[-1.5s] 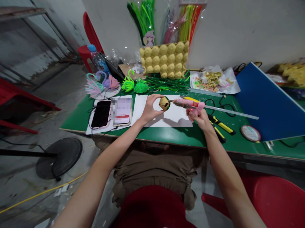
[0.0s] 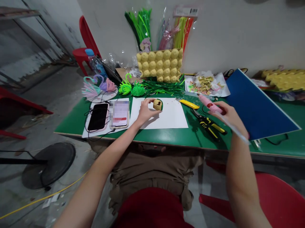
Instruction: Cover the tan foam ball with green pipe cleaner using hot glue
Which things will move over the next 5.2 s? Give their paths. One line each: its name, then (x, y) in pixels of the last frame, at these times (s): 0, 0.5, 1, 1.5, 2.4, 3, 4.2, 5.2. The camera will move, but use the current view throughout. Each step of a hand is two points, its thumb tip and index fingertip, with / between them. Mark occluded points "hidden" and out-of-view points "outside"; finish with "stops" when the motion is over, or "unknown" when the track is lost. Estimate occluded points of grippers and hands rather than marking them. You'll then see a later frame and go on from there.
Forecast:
right hand: (207, 112)/(210, 108) (214, 114)/(212, 111) (165, 108)/(166, 111) (164, 107)/(166, 109) (163, 109)/(168, 110) (169, 111)/(173, 112) (159, 79)/(155, 79) (184, 76)/(184, 69)

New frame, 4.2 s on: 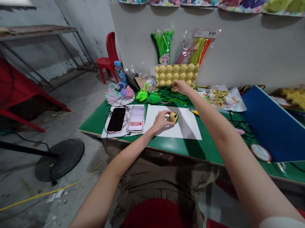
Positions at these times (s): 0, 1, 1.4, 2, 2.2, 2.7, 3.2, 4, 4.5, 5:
tan foam ball: (173, 117) (174, 111) (174, 112) (171, 109) (172, 110) (173, 112) (173, 113) (174, 113) (176, 113) (174, 111)
dark green pipe cleaner: hidden (215, 98) (208, 115) (198, 109) (192, 106) (191, 107) (190, 108) (190, 107) (194, 107) (192, 103)
left hand: (174, 124)/(173, 115) (177, 117)/(174, 109) (175, 117)/(176, 111) (169, 110)/(173, 107) (170, 111)/(173, 108) (172, 114)/(175, 111) (172, 115)/(176, 112) (173, 117)/(176, 111) (174, 121)/(175, 108) (173, 120)/(174, 106)
right hand: (174, 89)/(171, 89) (207, 89)/(206, 83) (197, 103)/(197, 105) (197, 102)/(191, 101) (190, 105)/(189, 105) (189, 106)/(187, 108) (188, 106)/(185, 109) (187, 108)/(185, 108) (191, 107)/(189, 108) (193, 106)/(190, 102)

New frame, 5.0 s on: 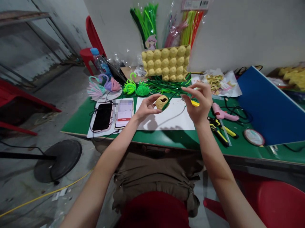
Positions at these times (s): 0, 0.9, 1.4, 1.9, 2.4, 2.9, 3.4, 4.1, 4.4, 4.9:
tan foam ball: (162, 103) (162, 101) (162, 101) (163, 103) (164, 105) (165, 107) (166, 110) (167, 111) (166, 111) (166, 107)
dark green pipe cleaner: (180, 92) (172, 97) (171, 97) (171, 97) (171, 100) (170, 100) (171, 102) (172, 106) (172, 106) (171, 103)
left hand: (161, 114)/(162, 97) (162, 112)/(161, 95) (162, 114)/(160, 96) (163, 115)/(161, 96) (165, 117)/(163, 98) (165, 120)/(164, 99) (165, 122)/(166, 101) (165, 124)/(168, 100) (165, 124)/(169, 101) (165, 121)/(167, 100)
right hand: (181, 96)/(178, 92) (169, 104)/(168, 100) (168, 105)/(168, 101) (169, 107)/(170, 100) (171, 109)/(169, 100) (169, 111)/(169, 103) (170, 116)/(172, 99) (170, 118)/(172, 95) (170, 117)/(172, 94) (170, 112)/(173, 97)

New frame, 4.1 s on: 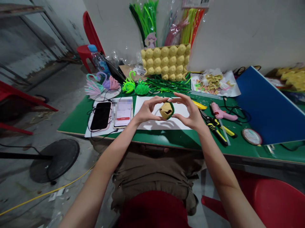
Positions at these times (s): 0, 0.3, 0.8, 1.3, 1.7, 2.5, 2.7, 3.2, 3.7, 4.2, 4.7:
tan foam ball: (166, 111) (166, 110) (166, 107) (165, 107) (166, 107) (167, 108) (167, 109) (166, 108) (165, 106) (164, 103) (164, 102)
dark green pipe cleaner: (172, 105) (172, 105) (171, 102) (170, 102) (171, 102) (172, 103) (172, 105) (171, 103) (170, 103) (169, 101) (168, 97)
left hand: (164, 123)/(168, 99) (165, 123)/(169, 101) (165, 120)/(167, 99) (165, 120)/(166, 99) (166, 119)/(166, 99) (166, 120)/(167, 100) (166, 122)/(167, 101) (166, 120)/(166, 100) (165, 118)/(165, 98) (165, 116)/(163, 96) (167, 110)/(163, 96)
right hand: (170, 118)/(172, 94) (169, 116)/(172, 93) (170, 111)/(172, 96) (172, 107)/(171, 105) (172, 106)/(171, 106) (172, 108)/(170, 104) (172, 109)/(170, 105) (173, 107)/(173, 107) (175, 103)/(175, 103) (169, 105)/(173, 108) (164, 109)/(169, 97)

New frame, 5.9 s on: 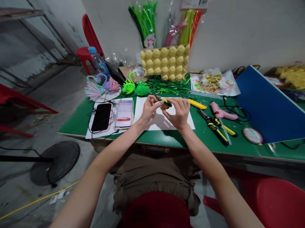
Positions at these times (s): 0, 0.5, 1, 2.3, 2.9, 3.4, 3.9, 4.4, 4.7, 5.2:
pink hot glue gun: (218, 111) (218, 111) (218, 111) (218, 111) (218, 111) (218, 111) (236, 91) (226, 92) (206, 94) (185, 98)
dark green pipe cleaner: (158, 98) (154, 86) (179, 87) (187, 102) (176, 118) (172, 123) (173, 122) (174, 123) (174, 121) (172, 120)
left hand: (164, 102)/(156, 102) (164, 102)/(166, 104) (169, 111)/(162, 101) (169, 110)/(163, 102) (165, 108)/(160, 94) (166, 112)/(163, 95) (167, 113)/(166, 98) (167, 113)/(167, 99) (167, 113)/(166, 99) (166, 114)/(166, 101)
right hand: (162, 107)/(165, 100) (162, 108)/(165, 100) (165, 106)/(164, 105) (169, 103)/(168, 106) (220, 118)/(217, 119) (225, 116)/(221, 112) (223, 101)/(226, 101) (211, 96)/(213, 98) (186, 103)/(191, 103) (167, 106)/(173, 103)

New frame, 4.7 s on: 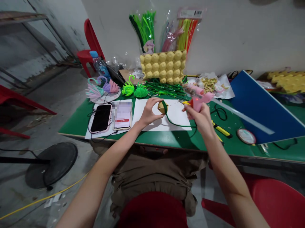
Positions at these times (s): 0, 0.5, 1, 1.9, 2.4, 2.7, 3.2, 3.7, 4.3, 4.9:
tan foam ball: (163, 107) (163, 109) (162, 108) (162, 108) (158, 101) (158, 101) (158, 101) (158, 101) (159, 103) (160, 104)
pink hot glue gun: (199, 97) (181, 101) (182, 101) (180, 100) (187, 101) (186, 107) (182, 109) (182, 109) (183, 108) (185, 107)
left hand: (164, 114)/(164, 101) (164, 116)/(164, 103) (163, 115)/(164, 102) (162, 113)/(163, 102) (161, 109)/(159, 94) (160, 110)/(158, 94) (160, 110)/(158, 95) (160, 110)/(158, 95) (161, 111)/(159, 97) (161, 112)/(160, 97)
right hand: (182, 105)/(187, 106) (165, 107)/(170, 105) (165, 108)/(169, 106) (163, 109)/(170, 104) (177, 106)/(176, 111) (178, 113)/(175, 117) (176, 115)/(178, 119) (175, 116)/(178, 118) (177, 115)/(179, 117) (178, 114)/(179, 117)

